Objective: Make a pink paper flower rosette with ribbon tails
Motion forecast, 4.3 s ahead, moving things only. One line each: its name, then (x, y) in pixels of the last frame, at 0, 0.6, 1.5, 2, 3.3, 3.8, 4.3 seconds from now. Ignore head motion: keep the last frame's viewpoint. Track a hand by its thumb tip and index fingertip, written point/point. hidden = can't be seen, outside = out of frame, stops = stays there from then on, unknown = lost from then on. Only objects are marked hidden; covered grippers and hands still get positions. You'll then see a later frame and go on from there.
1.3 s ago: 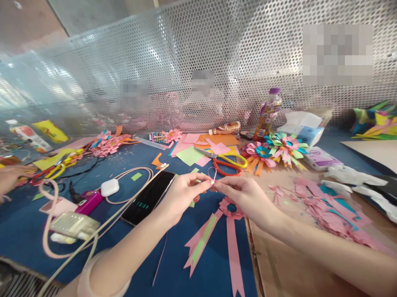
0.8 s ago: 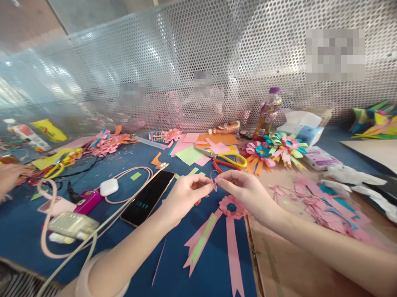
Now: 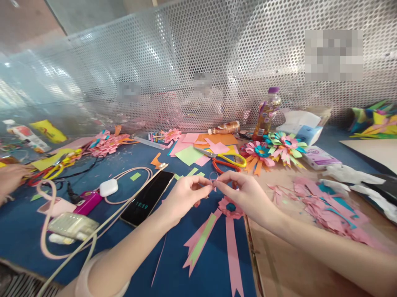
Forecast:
yellow hot glue gun: hidden hidden hidden (66, 179) (66, 179) (66, 179) (89, 161)
left hand: (213, 186)/(214, 187) (212, 185)/(213, 186) (214, 190)/(214, 191) (205, 176)/(203, 176) unknown
right hand: (218, 182)/(217, 187) (219, 187)/(216, 192) (222, 193)/(221, 198) (223, 200)/(244, 218) (84, 170)/(93, 171) (81, 175)/(87, 169) (83, 150)/(92, 149)

